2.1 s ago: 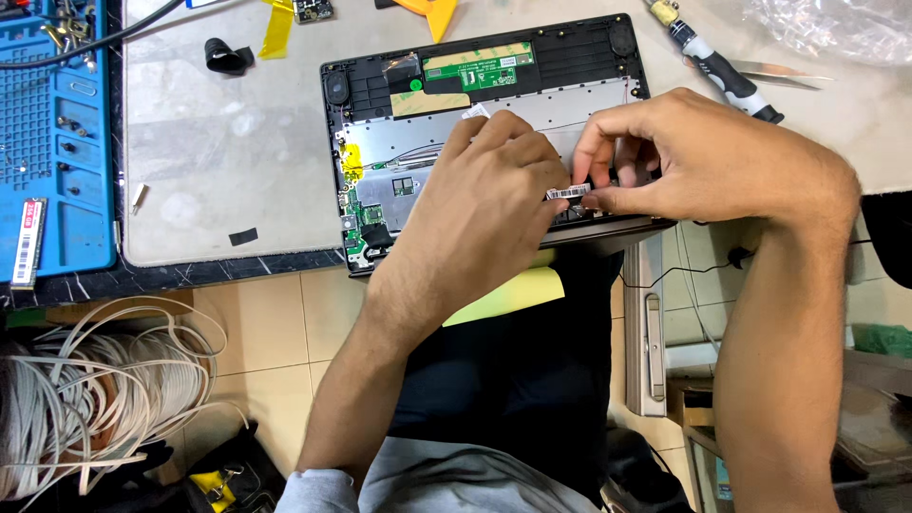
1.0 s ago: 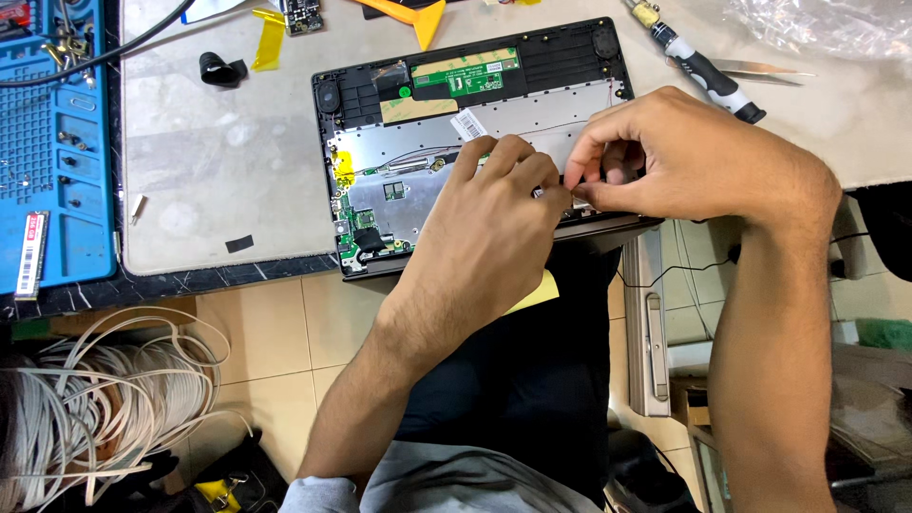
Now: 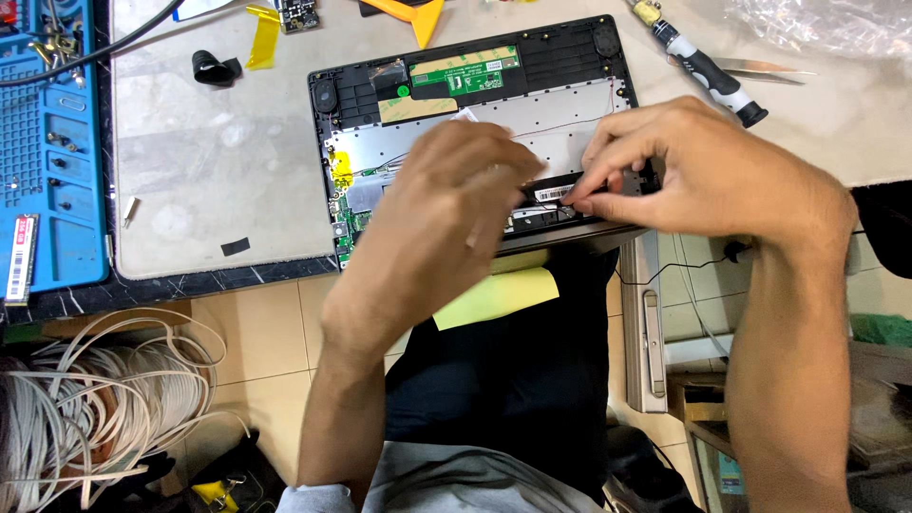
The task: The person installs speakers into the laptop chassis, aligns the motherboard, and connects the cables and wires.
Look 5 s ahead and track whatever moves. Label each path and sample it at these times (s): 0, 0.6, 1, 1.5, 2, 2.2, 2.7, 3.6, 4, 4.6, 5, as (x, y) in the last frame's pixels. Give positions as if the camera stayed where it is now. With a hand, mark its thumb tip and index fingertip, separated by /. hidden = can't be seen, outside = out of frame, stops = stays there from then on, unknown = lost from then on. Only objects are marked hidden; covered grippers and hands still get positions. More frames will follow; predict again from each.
thin wire with small connector: (549, 209) (550, 208) (562, 211) (566, 200) (564, 201) (565, 201) (551, 207) (554, 212) (548, 211) (551, 205) (577, 210)
left hand: (512, 191)/(539, 192) (529, 216)/(525, 206) (551, 221)/(544, 213) (551, 224)/(545, 215) (552, 217)/(552, 211) (557, 221)/(552, 208) (553, 232)/(521, 214) (560, 264)/(532, 226) (544, 250)/(519, 215) (538, 264)/(521, 216) (592, 245)/(566, 202)
right hand: (585, 212)/(572, 214) (572, 217)/(589, 215) (577, 214)/(591, 211) (584, 177)/(584, 177) (580, 198)/(596, 193) (586, 194)/(601, 199) (572, 198)/(588, 199) (573, 201)/(609, 202) (575, 199)/(602, 198) (576, 192)/(588, 171) (585, 201)/(608, 185)

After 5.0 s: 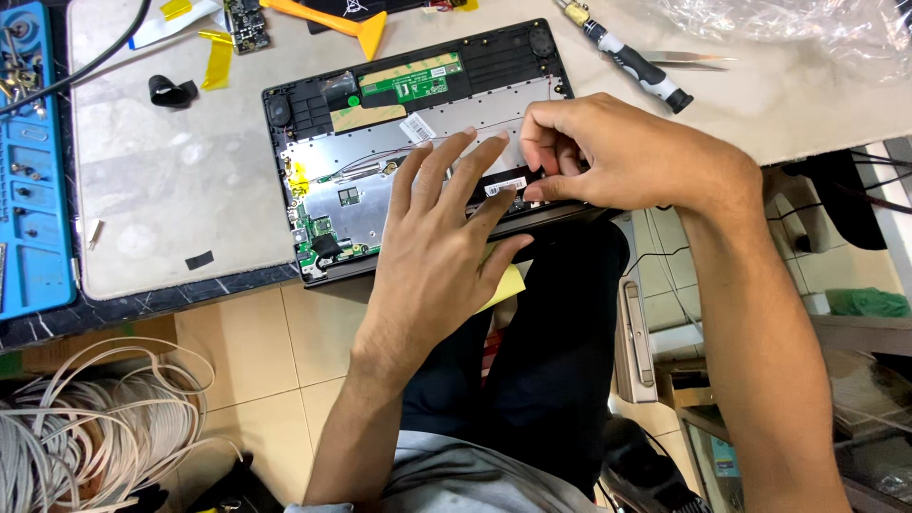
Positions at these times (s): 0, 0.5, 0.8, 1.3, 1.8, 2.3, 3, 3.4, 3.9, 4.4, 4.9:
thin wire with small connector: (522, 204) (535, 196) (538, 200) (525, 205) (482, 215) (478, 212) (479, 206) stops
left hand: (535, 235)/(510, 196) (547, 236)/(507, 213) (555, 245)/(520, 206) (542, 248)/(510, 195) (472, 283)/(431, 201) (478, 267)/(442, 201) (475, 207)/(470, 200) (472, 199)/(472, 200) (468, 198)/(469, 207) (476, 203)/(470, 207) (473, 209)/(471, 213)
right hand: (530, 195)/(548, 178) (552, 135)/(552, 144) (544, 133)/(549, 129) (522, 160)/(530, 158) (488, 227)/(476, 213) (480, 219)/(481, 213) (485, 202)/(485, 196) (485, 207)/(490, 195) (486, 207)/(483, 190) (487, 208)/(492, 205) (493, 195)/(485, 194)

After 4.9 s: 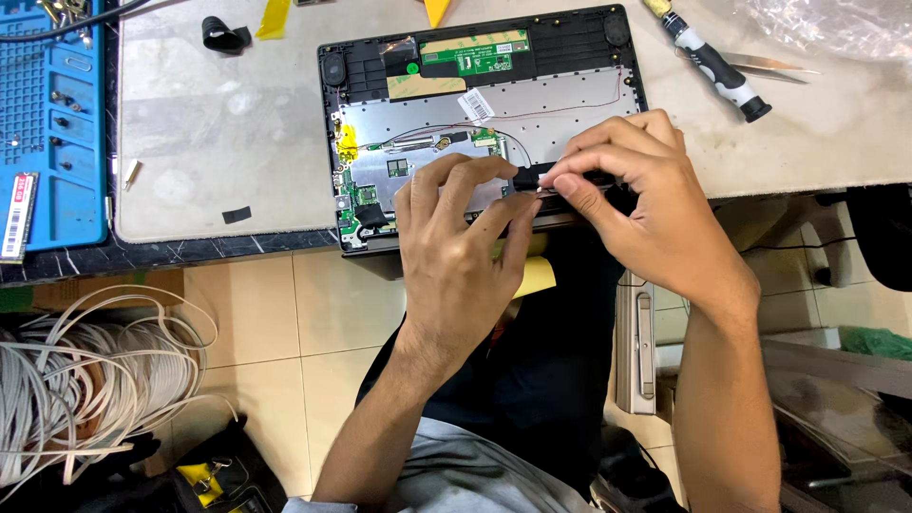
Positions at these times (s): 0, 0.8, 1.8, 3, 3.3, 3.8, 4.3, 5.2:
thin wire with small connector: (543, 191) (548, 198) (525, 197) (518, 197) (518, 195) (516, 204) (532, 204) (519, 203)
left hand: (530, 196)/(528, 199) (536, 192)/(537, 201) (492, 185)/(515, 183) (472, 188)/(493, 173) stops
right hand: (553, 183)/(540, 181) (551, 204)/(552, 198) (529, 208)/(533, 200) (522, 203)/(524, 188) (526, 202)/(519, 187) (525, 202)/(528, 193) (535, 215)/(534, 197) (521, 214)/(525, 200)

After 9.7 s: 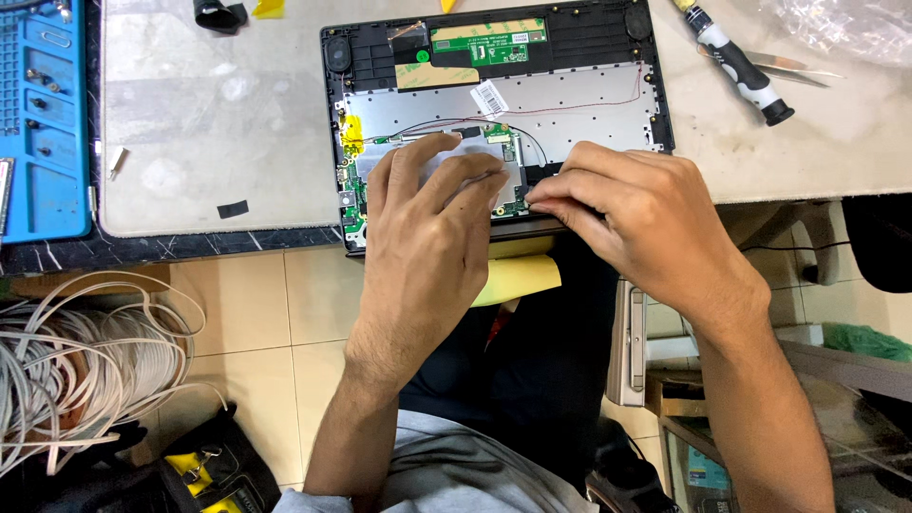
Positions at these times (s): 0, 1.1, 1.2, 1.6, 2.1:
left hand: (483, 191)/(504, 176) (536, 194)/(531, 202) (536, 196)/(530, 201) (528, 186)/(529, 192) (526, 193)/(525, 198)
right hand: (535, 208)/(535, 195) (546, 201)/(546, 190) (547, 195)/(548, 191) (537, 200)/(537, 179) (550, 189)/(545, 189)

